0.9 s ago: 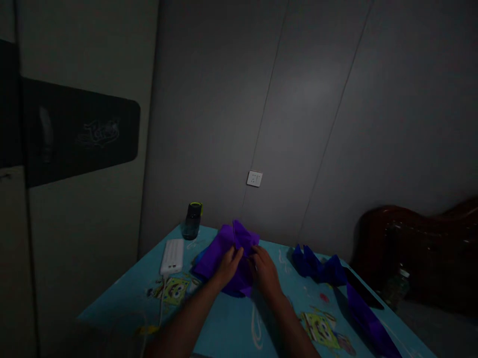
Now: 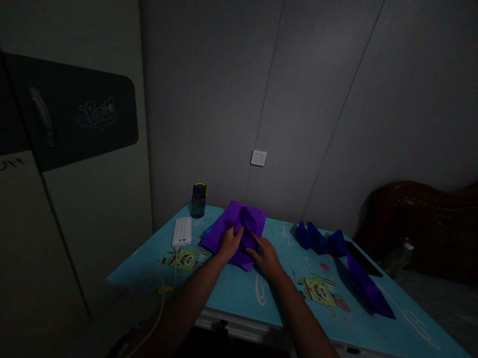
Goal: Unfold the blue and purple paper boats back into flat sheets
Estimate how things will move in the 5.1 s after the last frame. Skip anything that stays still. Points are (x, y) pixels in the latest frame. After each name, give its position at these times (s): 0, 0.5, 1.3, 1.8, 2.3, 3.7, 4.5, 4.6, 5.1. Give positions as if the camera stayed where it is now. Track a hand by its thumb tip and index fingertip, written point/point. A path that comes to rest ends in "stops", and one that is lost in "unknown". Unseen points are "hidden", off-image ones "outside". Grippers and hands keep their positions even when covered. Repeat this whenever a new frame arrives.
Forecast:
purple paper boat / creased sheet: (247, 230) (248, 229) (247, 234) (242, 231) (243, 228) (246, 229) (254, 236) stops
right hand: (248, 249)/(250, 233) (253, 243)/(251, 243) (257, 241)/(253, 238) (255, 242)/(251, 240) (255, 245)/(252, 246) (262, 237)/(259, 232) (267, 237)/(264, 228) (266, 235)/(263, 230) (265, 234)/(261, 232)

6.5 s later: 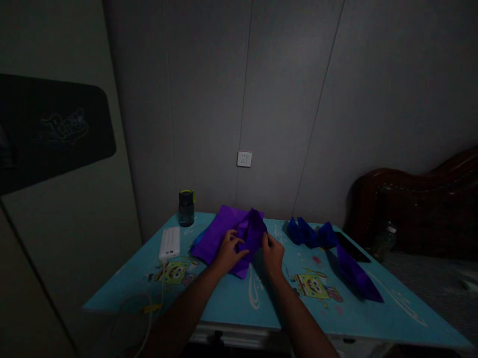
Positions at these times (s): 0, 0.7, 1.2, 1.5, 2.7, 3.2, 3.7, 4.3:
left hand: (246, 251)/(245, 243) (248, 258)/(243, 247) (245, 255)/(243, 247) (241, 246)/(243, 246) (217, 226)/(219, 227) (230, 229)/(231, 229) (227, 227)/(227, 226) (229, 228)/(228, 224)

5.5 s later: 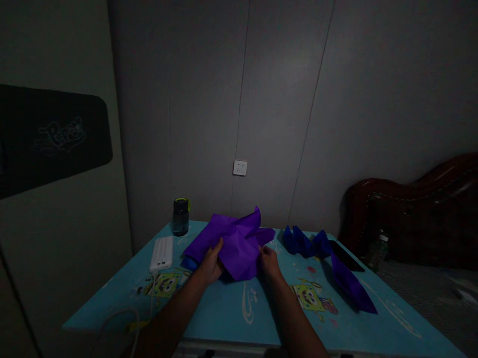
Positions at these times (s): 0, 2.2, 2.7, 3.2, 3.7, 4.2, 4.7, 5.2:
purple paper boat / creased sheet: (242, 247) (221, 249) (225, 251) (229, 247) (234, 247) (230, 249) (234, 251) (228, 246)
left hand: (223, 237)/(227, 236) (196, 233)/(199, 226) (190, 240)/(194, 235) (194, 242)/(197, 236) unknown

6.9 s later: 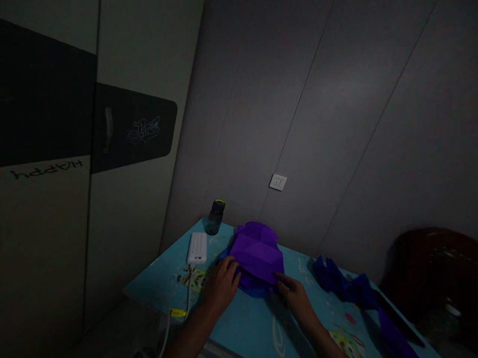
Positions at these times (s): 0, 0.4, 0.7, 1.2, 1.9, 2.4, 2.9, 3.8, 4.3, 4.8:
purple paper boat / creased sheet: (256, 257) (252, 265) (252, 262) (253, 262) (254, 263) (255, 260) (255, 261) (251, 266) stops
left hand: (236, 272)/(240, 266) (230, 288)/(241, 273) (233, 289)/(242, 276) (236, 287)/(236, 263) (236, 279)/(233, 273) (240, 271)/(235, 257) stops
right hand: (276, 281)/(273, 273) (272, 299)/(266, 299) (254, 254)/(256, 256) unknown

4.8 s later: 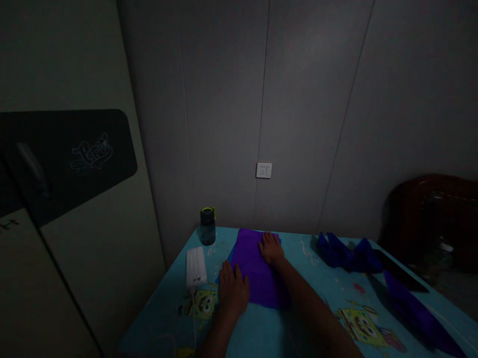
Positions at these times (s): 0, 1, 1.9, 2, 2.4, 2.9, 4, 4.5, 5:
purple paper boat / creased sheet: (258, 266) (262, 264) (264, 268) (264, 269) (266, 269) (273, 273) (267, 282) (267, 289) (264, 285)
stack of purple and blue paper sheets: hidden hidden (238, 216) (249, 213) (258, 215) (270, 217) hidden hidden hidden
left hand: (244, 277)/(236, 266) (241, 272)/(237, 263) (242, 282)/(236, 262) (243, 283)/(235, 264) (240, 275)/(233, 266) (246, 274)/(238, 263) (265, 293)/(259, 275) (274, 303)/(257, 276) (279, 304)/(261, 276)
right hand: (259, 244)/(263, 236) (269, 289)/(275, 273) (274, 235)/(275, 234) (275, 234)/(275, 232) (284, 231)/(286, 229) (291, 230)/(291, 229) (266, 288)/(267, 271) (251, 259)/(251, 248) (244, 256)/(239, 247)

